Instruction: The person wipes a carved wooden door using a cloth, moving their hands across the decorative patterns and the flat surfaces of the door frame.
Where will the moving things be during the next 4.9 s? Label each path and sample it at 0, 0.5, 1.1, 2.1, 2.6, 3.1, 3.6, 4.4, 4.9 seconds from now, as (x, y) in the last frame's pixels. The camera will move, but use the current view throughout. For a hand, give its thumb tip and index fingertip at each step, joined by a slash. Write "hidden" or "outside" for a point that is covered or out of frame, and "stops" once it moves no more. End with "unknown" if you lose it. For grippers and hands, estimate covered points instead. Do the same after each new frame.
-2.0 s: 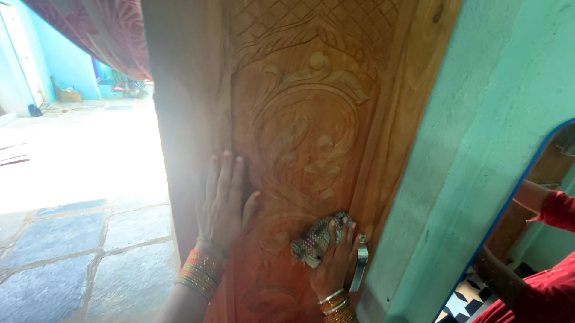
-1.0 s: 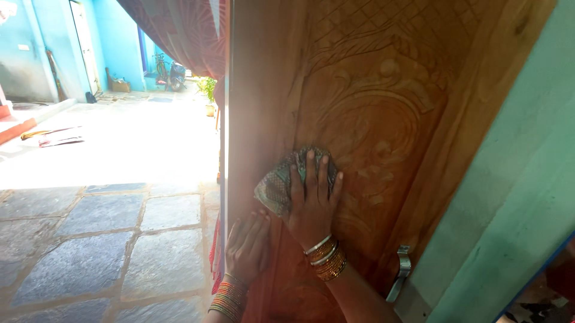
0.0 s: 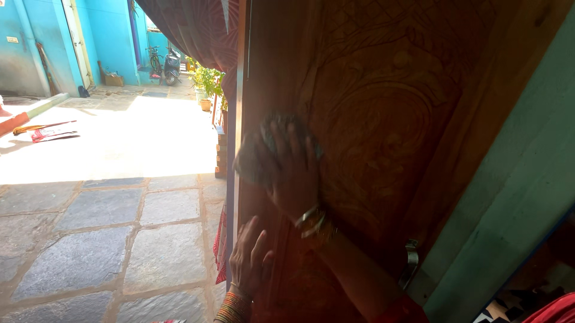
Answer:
patterned grey-green cloth: (274, 151) (269, 235) (264, 216) (303, 90) (313, 176) (319, 182) (375, 116) (390, 166) (406, 167)
left hand: (271, 248)/(265, 228) (246, 235)/(240, 216) (236, 229)/(241, 217) (259, 220)/(232, 198) (302, 212)/(246, 185) (304, 219)/(250, 190) (302, 218)/(251, 189) (334, 175)/(329, 134) (328, 146)/(337, 90)
right hand: (267, 178)/(256, 138) (263, 260)/(255, 234) (257, 233)/(251, 208) (307, 107)/(303, 67) (320, 187)/(318, 168) (322, 193)/(320, 167) (364, 131)/(388, 95) (395, 169)/(396, 143) (413, 167)/(418, 142)

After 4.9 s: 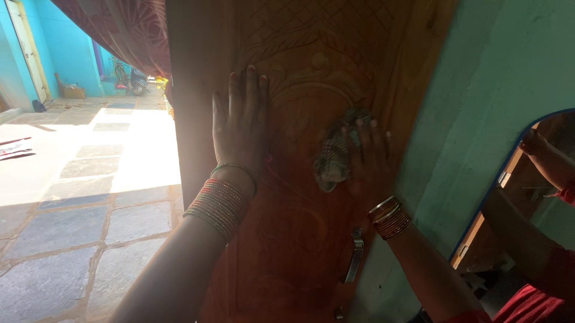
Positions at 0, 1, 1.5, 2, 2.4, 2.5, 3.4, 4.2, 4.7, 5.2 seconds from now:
patterned grey-green cloth: (341, 150) (394, 69) (369, 173) (348, 209) (353, 199) (351, 221) (324, 240) (269, 219) (278, 240) (261, 228)
left hand: (263, 136)/(261, 77) (269, 153)/(265, 77) (280, 155)/(262, 76) (282, 178)/(253, 106) (281, 187)/(254, 113) (277, 195)/(255, 120) (274, 202)/(252, 126) (241, 196)/(254, 138) (236, 222)/(261, 150) (242, 209)/(264, 150)
right hand: (348, 150)/(348, 124) (395, 89)/(408, 46) (363, 174)/(378, 152) (347, 214)/(361, 205) (353, 209)/(367, 195) (347, 228)/(362, 218) (317, 250)/(329, 232) (257, 239)/(253, 214) (272, 255)/(269, 231) (241, 245)/(248, 220)

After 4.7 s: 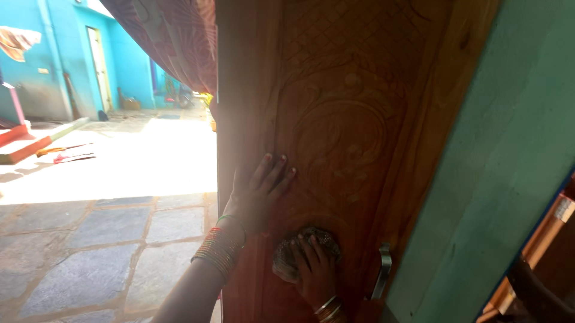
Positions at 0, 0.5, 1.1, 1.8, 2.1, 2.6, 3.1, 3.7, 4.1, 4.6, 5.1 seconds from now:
patterned grey-green cloth: (304, 253) (288, 241) (317, 244) (331, 230) (342, 254) (358, 246) (350, 286) (316, 285) (309, 291) (285, 284) (301, 310)
left hand: (266, 234)/(292, 170) (273, 222)/(295, 170) (281, 206)/(297, 175) (274, 221)/(295, 184) (269, 247)/(295, 192) (273, 249)/(295, 193) (268, 254)/(293, 195) (270, 258)/(296, 199) (271, 237)/(297, 198) (272, 239)/(295, 195) (266, 236)/(294, 200)
right hand: (298, 267)/(295, 243) (269, 255)/(277, 232) (304, 271)/(307, 248) (322, 249)/(326, 227) (332, 269)/(341, 248) (346, 256)/(362, 240) (344, 292)/(349, 278) (307, 300)/(313, 280) (301, 308)/(300, 286) (274, 304)/(276, 278) outside/(296, 308)

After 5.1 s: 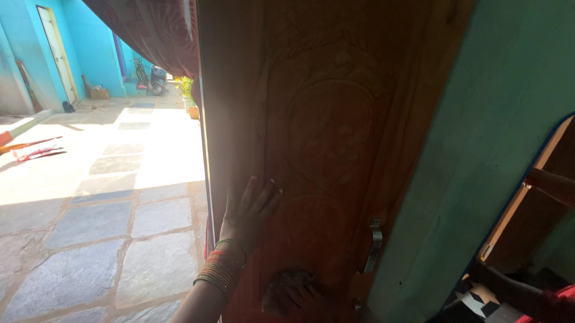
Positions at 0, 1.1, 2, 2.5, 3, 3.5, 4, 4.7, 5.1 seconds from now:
patterned grey-green cloth: (289, 291) (300, 269) (275, 293) (363, 270) (325, 297) (319, 307) (292, 289) (244, 283) (275, 311)
left hand: (254, 224)/(280, 189) (263, 240)/(247, 205) (241, 271)/(218, 253) (235, 271)/(215, 255) (236, 271)/(216, 255) (238, 274)/(216, 257) (244, 279)/(224, 261) (217, 301)/(220, 289) (218, 305)/(205, 291)
right hand: (289, 309)/(285, 289) (289, 290)/(304, 276) (269, 318)/(266, 297) (353, 283)/(361, 270) (320, 316)/(321, 301) (322, 315)/(312, 304) (286, 302)/(277, 286) (243, 303)/(225, 279) (278, 322)/(261, 308)

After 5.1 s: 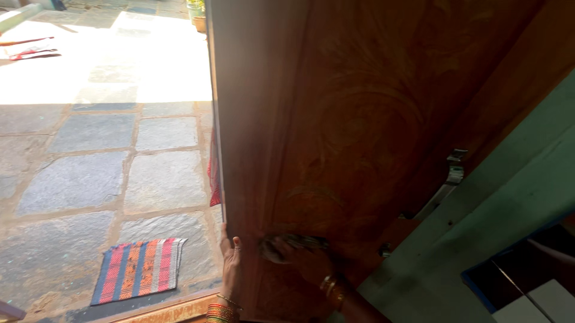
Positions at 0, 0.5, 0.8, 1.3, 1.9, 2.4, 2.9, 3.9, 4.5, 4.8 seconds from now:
patterned grey-green cloth: (291, 247) (358, 250) (274, 252) (282, 256) (386, 262) (382, 257) (425, 231) (434, 239) (374, 233) (383, 218)
left hand: (235, 237)/(221, 221) (239, 239)/(223, 223) (232, 240)/(226, 223) (232, 244)/(224, 227) (281, 268)/(267, 245) (331, 295)/(329, 266) (325, 280)/(322, 270) (327, 284)/(325, 270) (338, 265)/(337, 251) (345, 253)/(343, 238)
right hand: (293, 258)/(277, 242) (350, 266)/(346, 247) (274, 270)/(263, 252) (278, 280)/(267, 262) (387, 275)/(386, 263) (381, 266)/(387, 256) (420, 235)/(407, 229) (429, 247)/(438, 233) (382, 247)/(378, 233) (375, 229)/(382, 218)

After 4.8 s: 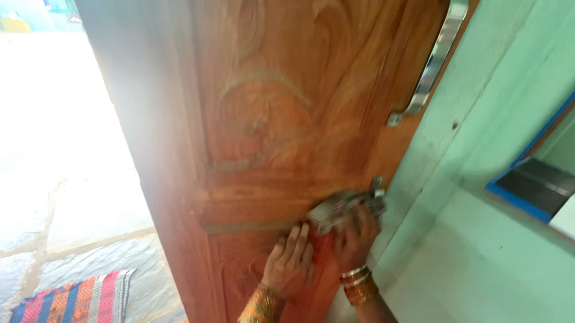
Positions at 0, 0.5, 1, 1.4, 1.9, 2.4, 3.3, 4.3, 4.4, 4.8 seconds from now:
patterned grey-green cloth: (345, 209) (320, 188) (234, 197) (229, 269) (230, 293) (292, 231) (333, 253) (329, 241) (315, 214) (304, 264)
left hand: (311, 259)/(306, 241) (210, 201)/(187, 182) (211, 218)/(185, 187) (221, 220)/(182, 188) (244, 229)/(184, 188) (237, 232)/(173, 190) (230, 224)/(170, 193) (229, 226)/(171, 197) (229, 226)/(170, 199) (225, 220)/(195, 239)
right hand: (339, 223)/(344, 208) (315, 202)/(315, 187) (217, 229)/(212, 211) (221, 289)/(208, 277) (229, 311)/(223, 304) (285, 248)/(284, 233) (321, 266)/(328, 248) (321, 253)/(329, 237) (301, 230)/(308, 211) (291, 278)/(296, 266)

